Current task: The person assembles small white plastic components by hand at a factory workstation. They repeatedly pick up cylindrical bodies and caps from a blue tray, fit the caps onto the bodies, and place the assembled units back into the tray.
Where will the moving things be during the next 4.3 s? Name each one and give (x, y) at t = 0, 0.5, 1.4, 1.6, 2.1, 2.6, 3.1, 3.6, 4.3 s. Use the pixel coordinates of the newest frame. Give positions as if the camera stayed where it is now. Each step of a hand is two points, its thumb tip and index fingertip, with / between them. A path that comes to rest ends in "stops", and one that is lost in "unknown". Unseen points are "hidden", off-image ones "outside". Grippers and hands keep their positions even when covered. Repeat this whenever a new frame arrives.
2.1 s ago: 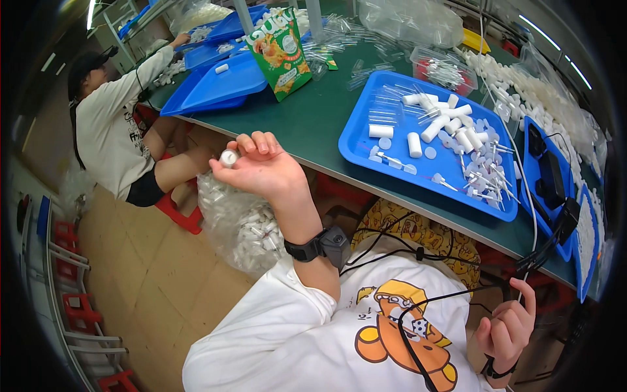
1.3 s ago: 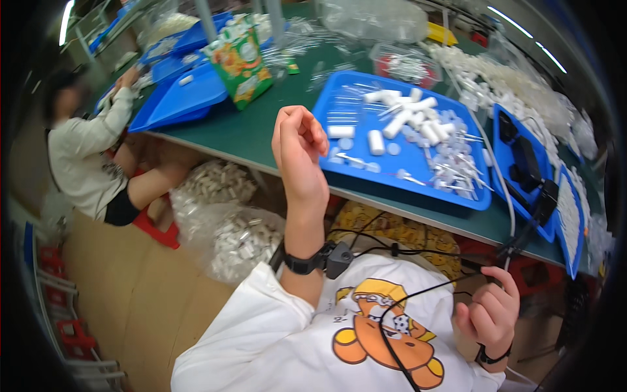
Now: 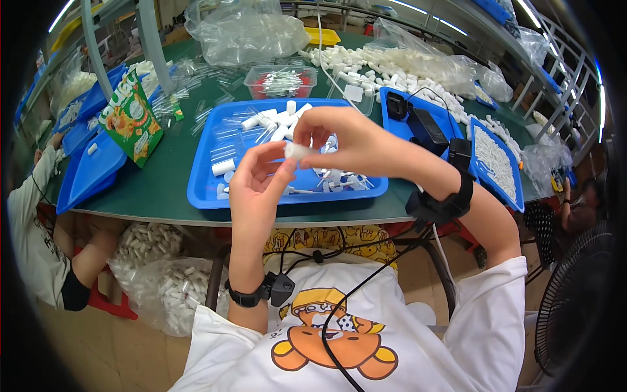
white cylindrical body: (300, 153) (278, 156) (268, 165) (287, 169) (337, 195) (356, 219) (356, 211) (380, 229) (372, 242)
translucent cap with white stem and red wire: hidden hidden hidden hidden (367, 154) (419, 204) (383, 223) (391, 218) (379, 224)
left hand: (287, 158)/(285, 147) (258, 150)/(265, 136) (244, 158)/(256, 137) (259, 163)/(279, 142) (333, 184)/(338, 166) (355, 216)/(357, 194) (357, 216)/(357, 190) (376, 231)/(384, 208) (368, 238)/(364, 199)
right hand: (304, 165)/(305, 144) (352, 129)/(344, 126) (343, 122)/(355, 115) (344, 126)/(349, 115) (371, 166)/(361, 139) (423, 216)/(407, 187) (384, 235)/(371, 210) (387, 230)/(384, 207) (385, 230)/(375, 217)

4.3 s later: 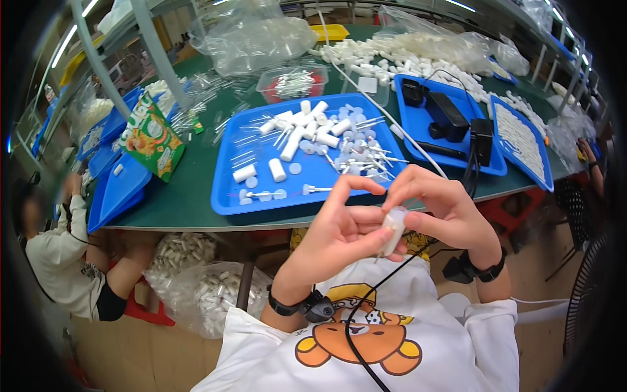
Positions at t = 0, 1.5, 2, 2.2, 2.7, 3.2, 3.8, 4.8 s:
white cylindrical body: (391, 235) (381, 100) (362, 125) (353, 137) (324, 174) (394, 233) (444, 247) (452, 234)
translucent cap with white stem and red wire: (397, 217) (382, 95) (362, 121) (351, 134) (321, 173) (391, 234) (445, 246) (471, 230)
thin clear plastic tube: hidden hidden hidden hidden hidden hidden (359, 190) (388, 253)
left hand: (386, 231)/(380, 192) (344, 185)/(345, 174) (349, 185)/(350, 182) (341, 182)/(342, 178) (270, 177)/(290, 156) (338, 189)/(354, 186) (341, 181)/(355, 175) (414, 258)/(420, 236)
right hand: (404, 222)/(392, 210) (365, 106)/(364, 126) (261, 130)/(266, 121) (257, 124)/(262, 116) (336, 198)/(331, 180) (382, 254)/(372, 235) (424, 270)/(417, 248) (437, 249)/(444, 229)

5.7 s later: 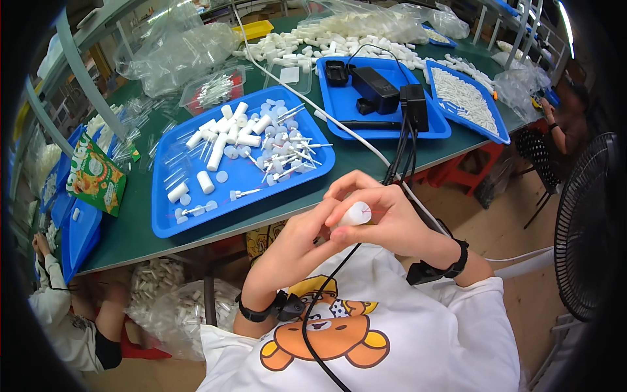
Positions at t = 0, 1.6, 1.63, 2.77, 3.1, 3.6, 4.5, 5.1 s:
white cylindrical body: (353, 218) (327, 215) (327, 215) (320, 228) (340, 221) (359, 213) (346, 206) (346, 203)
translucent cap with white stem and red wire: (360, 213) (332, 206) (331, 205) (323, 211) (347, 206) (359, 203) (344, 199) (345, 198)
left hand: (351, 236)/(347, 214) (325, 211)/(352, 207) (325, 212)/(351, 208) (318, 205)/(337, 211) (343, 203)/(358, 213) (367, 206)/(367, 220) (354, 199)/(355, 217) (355, 193)/(366, 210)
right hand: (339, 238)/(332, 224) (338, 222)/(332, 201) (337, 222)/(332, 201) (340, 226)/(329, 203) (366, 200)/(357, 182) (372, 252)/(383, 238) (340, 237)/(346, 247) (340, 229)/(349, 239)

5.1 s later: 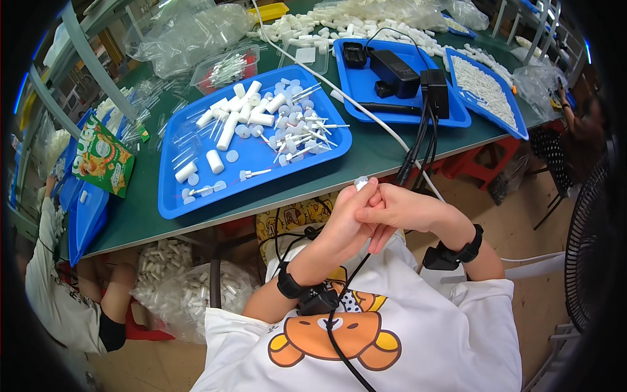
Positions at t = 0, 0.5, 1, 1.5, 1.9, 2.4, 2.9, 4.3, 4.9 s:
white cylindrical body: (362, 188) (362, 196) (359, 194) (361, 191) (361, 189) (361, 189) (364, 200) (348, 201) (348, 195)
translucent cap with white stem and red wire: (361, 182) (362, 184) (359, 185) (360, 184) (360, 182) (360, 183) (359, 187) (344, 193) (345, 190)
left hand: (371, 178)/(382, 196) (359, 184)/(376, 198) (370, 187)/(382, 196) (369, 186)/(385, 188) (369, 182)/(385, 186) (368, 183)/(382, 183) (367, 188)/(375, 202) (367, 196)/(364, 198) (369, 188)/(378, 187)
right hand: (354, 215)/(362, 225) (349, 213)/(352, 222) (348, 205)/(343, 209) (346, 200)/(344, 203) (345, 194)/(345, 200) (345, 196)/(346, 201) (358, 221)/(364, 210) (337, 212)/(348, 212) (339, 194)/(351, 208)

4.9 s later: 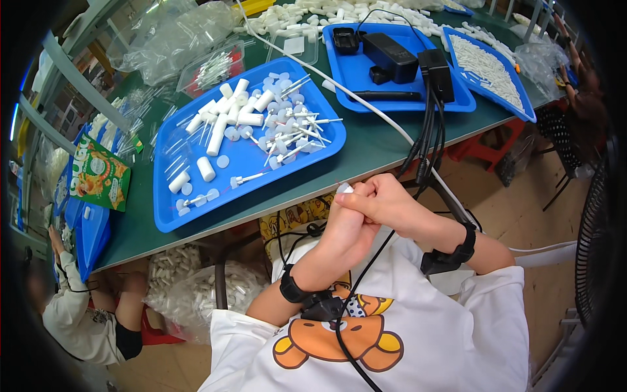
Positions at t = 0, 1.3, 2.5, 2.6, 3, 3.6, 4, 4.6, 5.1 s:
white cylindrical body: (347, 193) (346, 194) (329, 295) (333, 294) (349, 285) (348, 276) (325, 230) (335, 234) (337, 215)
translucent cap with white stem and red wire: (344, 188) (345, 190) (324, 268) (332, 269) (349, 256) (346, 247) (299, 205) (304, 217) (306, 200)
left hand: (369, 183)/(379, 182) (367, 194)/(368, 198) (280, 340)/(348, 291) (279, 331)/(359, 297) (308, 304)/(398, 277) (316, 278)/(400, 267) (300, 241)/(336, 201) (313, 265)/(345, 213) (332, 235)/(347, 191)
right hand: (337, 194)/(350, 207) (332, 194)/(343, 216) (357, 308)/(359, 229) (357, 309)/(364, 234) (360, 302)/(359, 242) (367, 294)/(363, 239) (384, 344)/(407, 311) (371, 352)/(425, 318) (366, 336)/(422, 310)

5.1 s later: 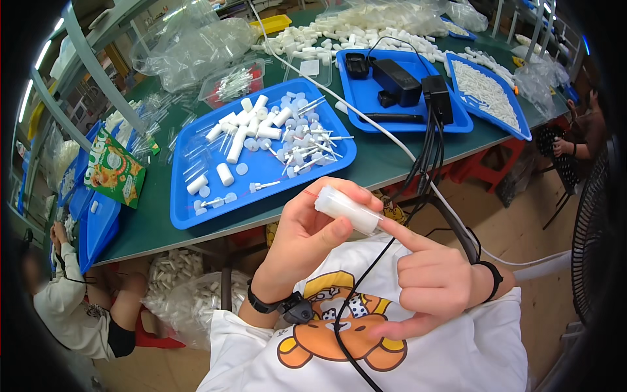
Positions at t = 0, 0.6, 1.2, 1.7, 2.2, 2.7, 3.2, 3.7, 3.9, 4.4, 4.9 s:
white cylindrical body: (351, 212) (351, 205) (351, 203) (349, 197) (341, 194) (362, 205) (391, 152) (187, 268) (153, 289) hidden hidden
translucent cap with white stem and red wire: (325, 198) (329, 190) (329, 190) (329, 180) (320, 179) (343, 190) (374, 141) (179, 277) (152, 297) hidden hidden
thin clear plastic tube: hidden hidden hidden hidden (370, 216) (390, 228) hidden hidden hidden hidden hidden
left hand: (346, 227)/(359, 192) (354, 223)/(358, 183) (361, 217)/(361, 190) (343, 205)/(346, 185) (342, 199)/(339, 182) (364, 216)/(358, 196) (386, 209)/(387, 186) (379, 196)/(387, 190) (379, 190)/(390, 189) (360, 171)/(379, 192) (358, 177)/(377, 196)
right hand: (373, 323)/(423, 300) (370, 312)/(425, 294) (363, 311)/(414, 292) (361, 295)/(419, 287) (372, 272)/(414, 270) (389, 232)/(392, 228) (419, 174)/(413, 183) (192, 259)/(214, 269) (153, 278)/(175, 285) (218, 118)/(232, 120) (269, 138)/(269, 137)

